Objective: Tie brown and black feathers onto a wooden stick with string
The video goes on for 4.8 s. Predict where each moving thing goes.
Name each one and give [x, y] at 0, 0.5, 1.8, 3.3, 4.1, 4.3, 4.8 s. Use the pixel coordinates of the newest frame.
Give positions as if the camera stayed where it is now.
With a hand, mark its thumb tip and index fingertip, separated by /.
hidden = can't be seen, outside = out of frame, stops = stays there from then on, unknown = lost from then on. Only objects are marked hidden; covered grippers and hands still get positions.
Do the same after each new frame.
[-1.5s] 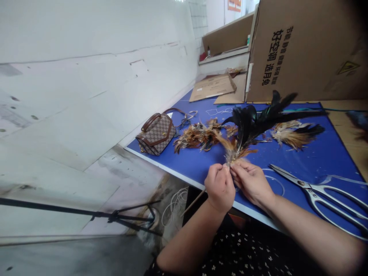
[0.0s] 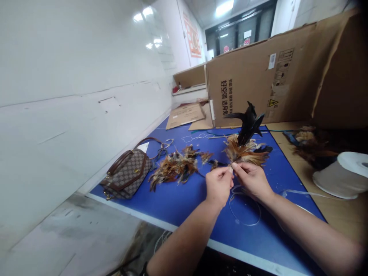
wooden stick with black and brown feathers: [236, 153] [242, 161] [239, 141] [230, 151] [227, 152] stops
white string: [233, 205] [253, 214] [238, 194] stops
small brown feather tuft: [206, 158] [206, 158] [204, 158] [226, 162] hidden hidden hidden
left hand: [233, 168]/[235, 176] [234, 179]/[237, 172] [206, 168]/[210, 168] [233, 167]/[227, 169] [232, 165]/[222, 167] [232, 166]/[223, 168] [228, 167]/[220, 169]
right hand: [233, 165]/[232, 172] [236, 169]/[236, 180] [238, 146]/[240, 154] [230, 155]/[236, 166] [226, 159]/[234, 170] [225, 160]/[233, 170] [224, 160]/[231, 171]

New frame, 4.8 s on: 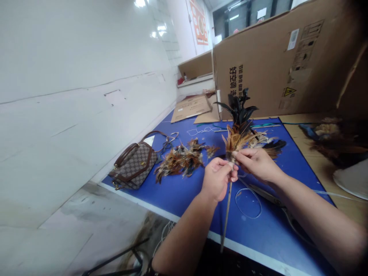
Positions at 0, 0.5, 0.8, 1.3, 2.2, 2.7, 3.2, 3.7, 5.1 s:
wooden stick with black and brown feathers: [233, 147] [229, 147] [225, 149] [225, 148] [226, 148] [235, 138] [237, 140] [231, 143] [228, 148]
small brown feather tuft: [212, 151] [212, 151] [212, 151] [212, 151] [212, 151] [212, 151] [212, 147] [225, 150] [221, 157]
left hand: [236, 162]/[227, 165] [232, 161]/[225, 165] [230, 159]/[223, 165] [226, 161]/[223, 166] [226, 171]/[227, 170] [199, 160]/[202, 161] [211, 152]/[211, 154] [234, 156]/[230, 161] [232, 162]/[226, 166]
right hand: [232, 154]/[239, 167] [228, 155]/[231, 167] [226, 157]/[227, 168] [226, 159]/[228, 173] [225, 158]/[231, 169] [235, 148]/[242, 159] [236, 148]/[247, 162] [231, 154]/[233, 164] [228, 158]/[235, 171]

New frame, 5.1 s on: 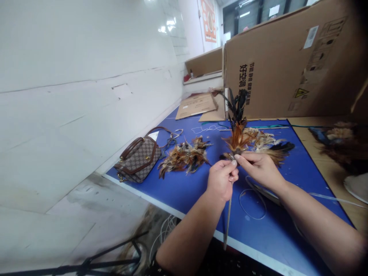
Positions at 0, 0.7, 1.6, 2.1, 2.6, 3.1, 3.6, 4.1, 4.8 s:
wooden stick with black and brown feathers: [236, 147] [236, 147] [226, 155] [220, 169] [218, 172] [218, 174] [221, 174] [221, 178] [220, 183]
white string: [253, 192] [253, 193] [249, 199] [241, 210] [240, 212] [244, 214] [245, 215] hidden hidden
left hand: [240, 161]/[232, 165] [239, 158]/[230, 164] [232, 166]/[228, 174] [222, 179]/[219, 187] [218, 182]/[221, 191] [221, 188]/[220, 194] [223, 190]/[223, 197] [224, 198]/[226, 205] [222, 205]/[227, 212]
right hand: [235, 157]/[242, 170] [234, 155]/[240, 152] [228, 167]/[235, 178] [221, 181]/[228, 181] [221, 184]/[224, 186] [222, 186]/[227, 188] [223, 187]/[228, 189] [223, 193]/[227, 203] [224, 200]/[226, 214]

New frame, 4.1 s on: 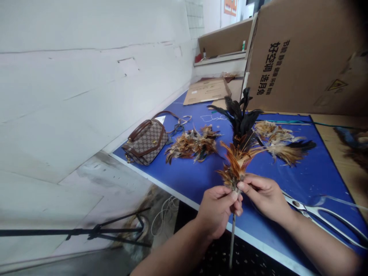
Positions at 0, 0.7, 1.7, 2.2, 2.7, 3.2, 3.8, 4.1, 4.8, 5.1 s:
wooden stick with black and brown feathers: [237, 172] [236, 177] [258, 148] [260, 149] [253, 152] [267, 143] [286, 126] [303, 119] [302, 113] [303, 111]
white string: hidden hidden [263, 213] [262, 212] [259, 210] [260, 203] [272, 190] [279, 187] [284, 181] [286, 181]
left hand: [239, 193]/[240, 200] [237, 200]/[241, 206] [242, 165]/[251, 171] [245, 171]/[251, 171] [246, 170]/[244, 175] [251, 162]/[254, 164] [264, 147]/[271, 139] [276, 144]/[288, 135] [291, 131]/[283, 138] [287, 132]/[287, 137]
right hand: [238, 188]/[241, 197] [238, 194]/[240, 208] [247, 169]/[244, 175] [248, 167]/[249, 182] [245, 168]/[244, 184] [255, 160]/[252, 172] [269, 139]/[263, 149] [284, 131]/[278, 145] [288, 131]/[286, 147] [288, 130]/[286, 143]

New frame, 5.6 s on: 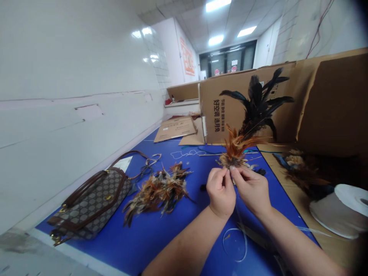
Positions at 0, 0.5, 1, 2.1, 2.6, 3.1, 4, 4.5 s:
wooden stick with black and brown feathers: [235, 153] [237, 152] [232, 158] [230, 158] [224, 154] [217, 155] [212, 152] [230, 155]
white string: [241, 227] [247, 230] [244, 227] [248, 235] [249, 239] [251, 251] [249, 249] [247, 238]
left hand: [228, 172]/[234, 173] [235, 177]/[235, 167] [231, 177]/[231, 184] [229, 181]/[230, 188] [222, 156]/[218, 155] [223, 157]/[222, 161] [222, 154]/[217, 162] [210, 168]/[200, 159]
right hand: [230, 169]/[227, 174] [234, 168]/[233, 176] [230, 171]/[230, 179] [227, 176]/[228, 186] [226, 180]/[226, 187] [223, 187]/[222, 192] [224, 190]/[221, 194] [232, 174]/[231, 179]

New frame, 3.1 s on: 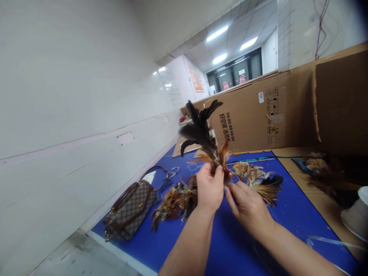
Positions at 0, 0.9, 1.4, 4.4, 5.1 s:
wooden stick with black and brown feathers: [220, 163] [215, 161] [233, 162] [241, 155] [238, 156]
white string: [256, 248] [255, 247] [255, 238] [256, 234] [257, 235]
left hand: [223, 164]/[224, 167] [223, 162]/[220, 169] [215, 174]/[208, 168] [177, 195]/[175, 200] [175, 190]/[176, 193]
right hand: [228, 191]/[228, 196] [229, 194]/[228, 198] [236, 179]/[236, 185] [241, 167]/[244, 168] [238, 170]/[241, 170]

